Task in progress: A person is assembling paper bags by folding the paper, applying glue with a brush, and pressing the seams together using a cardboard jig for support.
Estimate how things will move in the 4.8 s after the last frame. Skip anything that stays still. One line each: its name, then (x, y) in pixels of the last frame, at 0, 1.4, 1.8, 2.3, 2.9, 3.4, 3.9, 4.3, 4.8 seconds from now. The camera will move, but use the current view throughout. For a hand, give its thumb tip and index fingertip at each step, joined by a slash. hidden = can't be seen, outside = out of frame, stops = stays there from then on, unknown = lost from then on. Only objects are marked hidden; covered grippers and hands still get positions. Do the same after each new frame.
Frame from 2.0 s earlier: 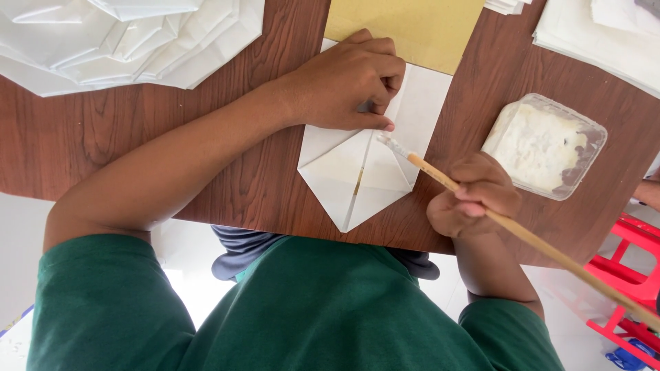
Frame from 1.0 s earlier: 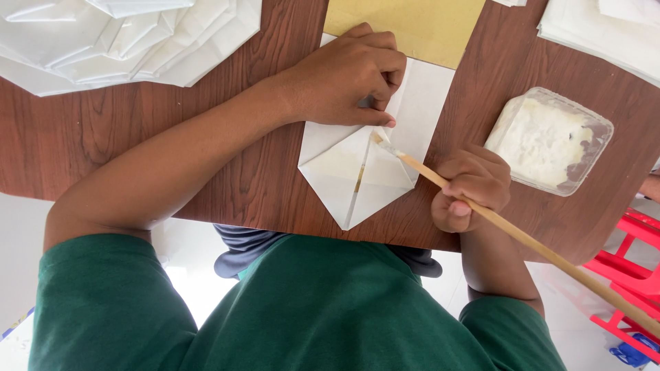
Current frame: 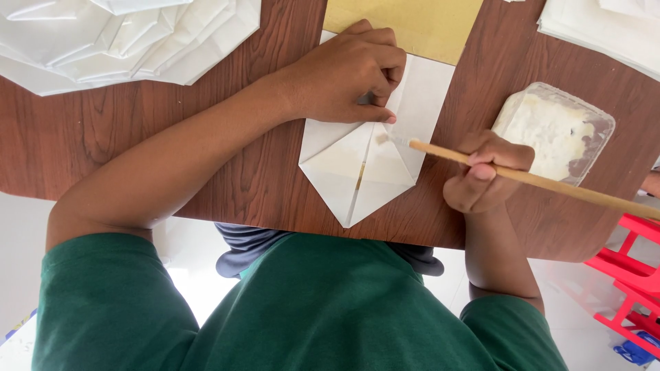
long wooden glue brush: (519, 176) (508, 185) (507, 187) (512, 186) (523, 178) (516, 176) (504, 178) (496, 189) (505, 178)
left hand: (393, 123)/(365, 108) (394, 124)/(370, 108) (394, 123)/(369, 108) (395, 123)/(370, 109) (395, 122)/(368, 107) (395, 123)/(367, 107) (397, 119)/(371, 107) (401, 107)/(378, 111) (403, 104)/(376, 114)
right hand: (482, 170)/(474, 163) (481, 176)/(469, 174) (473, 173)/(464, 177) (475, 169)/(466, 184) (492, 166)/(482, 163) (488, 167)/(476, 169) (469, 172)/(459, 176) (458, 173)/(451, 176) (469, 159)/(462, 161)

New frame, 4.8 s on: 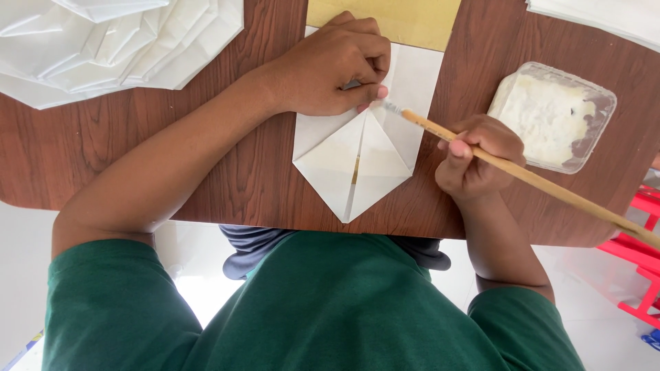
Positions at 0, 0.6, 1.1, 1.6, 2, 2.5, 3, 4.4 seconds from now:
long wooden glue brush: (499, 163) outside outside (633, 162) (633, 149) (616, 145) stops
white paper bag: (364, 116) (368, 126) (379, 128) (377, 132) (377, 132) (371, 129) (361, 121) (362, 124)
left hand: (392, 95)/(366, 108) (397, 112)/(370, 107) (449, 127)/(450, 96) (502, 167)/(576, 76) (494, 149)/(540, 63) (366, 128)/(349, 111) (329, 142)/(321, 134) (331, 148)/(327, 142)
right hand: (460, 145)/(456, 150) outside outside outside/(633, 157) outside/(613, 179) (442, 185)/(447, 193) (374, 151)/(393, 134) (387, 150)/(403, 149)

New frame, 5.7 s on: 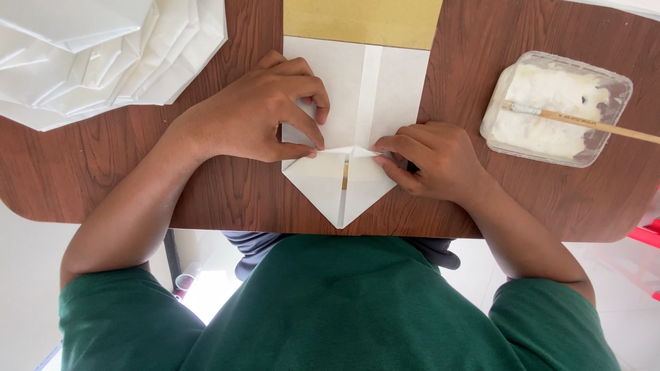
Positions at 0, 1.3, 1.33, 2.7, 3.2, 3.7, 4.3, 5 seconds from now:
yellow cardboard jig: (361, 15) (363, 21) (363, 22) (363, 27) stops
left hand: (315, 155)/(318, 152) (312, 156)/(315, 160) (312, 156)/(315, 160) (342, 162)/(322, 154) (334, 170)/(324, 161) (349, 162)/(336, 157) (326, 175)/(333, 157) (341, 153)/(333, 148)
right hand: (376, 154)/(379, 147) (358, 170)/(355, 175) (359, 170)/(354, 175) (354, 163)/(359, 145) (369, 164)/(360, 146) (355, 167)/(358, 147) (360, 178)/(358, 154) (370, 154)/(375, 149)

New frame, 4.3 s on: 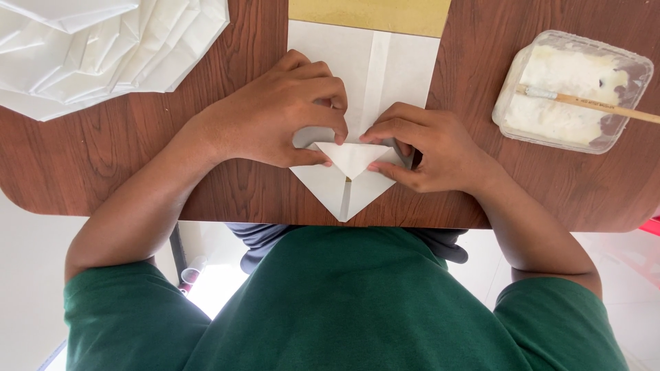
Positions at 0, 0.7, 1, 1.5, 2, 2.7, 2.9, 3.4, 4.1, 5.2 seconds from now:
left hand: (332, 165)/(339, 145) (347, 141)/(339, 135) (348, 131)/(341, 125) (330, 143)/(314, 140) (324, 139)/(313, 138) (322, 142)/(323, 146) (329, 146)/(323, 144) (332, 157)/(328, 139) (346, 161)/(343, 145) (355, 170)/(348, 142)
right hand: (367, 167)/(365, 142) (377, 142)/(382, 137) (379, 137)/(385, 126) (385, 136)/(392, 123) (383, 136)/(395, 139) (396, 134)/(384, 141) (404, 139)/(384, 142) (368, 154)/(382, 139) (356, 164)/(377, 140) (352, 167)/(373, 140)

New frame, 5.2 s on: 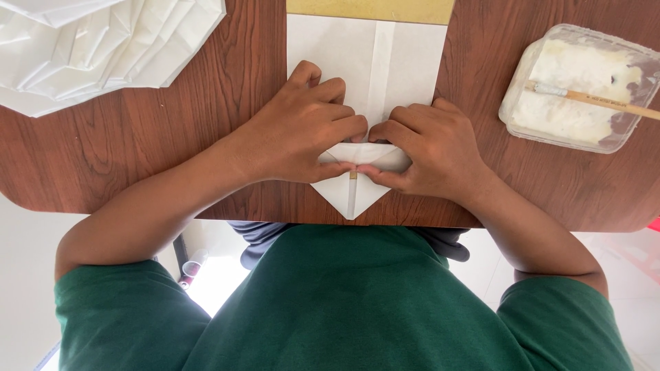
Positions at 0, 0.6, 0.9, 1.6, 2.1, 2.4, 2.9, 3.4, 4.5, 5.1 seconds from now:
white paper bag: (362, 109) (361, 109) (360, 100) (359, 104) (361, 103) (361, 104) (382, 97) (380, 94) (377, 85) (379, 83)
yellow cardboard jig: (370, 7) (370, 9) (402, 5) (383, 6) (386, 5) (388, 8) outside hidden hidden hidden
left hand: (356, 168)/(349, 139) (350, 141)/(330, 138) (344, 125)/(337, 118) (332, 133)/(337, 141) (331, 165)/(336, 138) (338, 155)/(338, 142) (344, 210)/(352, 186) (331, 180)/(340, 190) (357, 173)/(351, 177) (358, 157)/(349, 164)
right hand: (353, 165)/(375, 138) (368, 140)/(378, 136) (385, 129)/(373, 134) (370, 156)/(352, 166) (361, 206)/(363, 190) (357, 204)/(367, 204) (388, 204)/(394, 194) (402, 186)/(404, 184) (390, 166)/(396, 169) (385, 155)/(395, 164)

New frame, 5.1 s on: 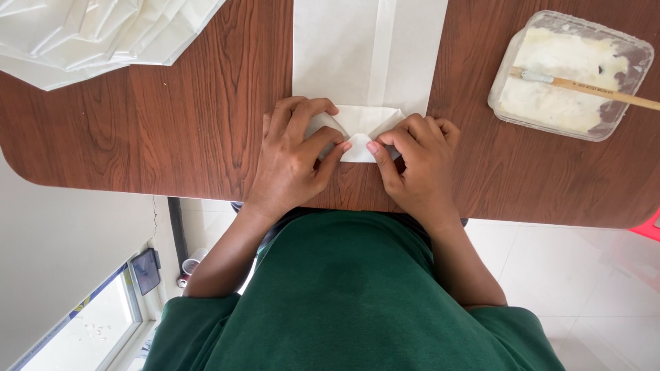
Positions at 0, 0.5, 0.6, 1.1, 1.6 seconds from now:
left hand: (345, 139)/(337, 146) (343, 136)/(349, 137) (341, 138)/(351, 139) (340, 153)/(347, 140) (336, 158)/(343, 140)
right hand: (371, 138)/(381, 148) (371, 135)/(384, 146) (368, 135)/(384, 142) (381, 155)/(385, 136) (376, 157)/(382, 130)

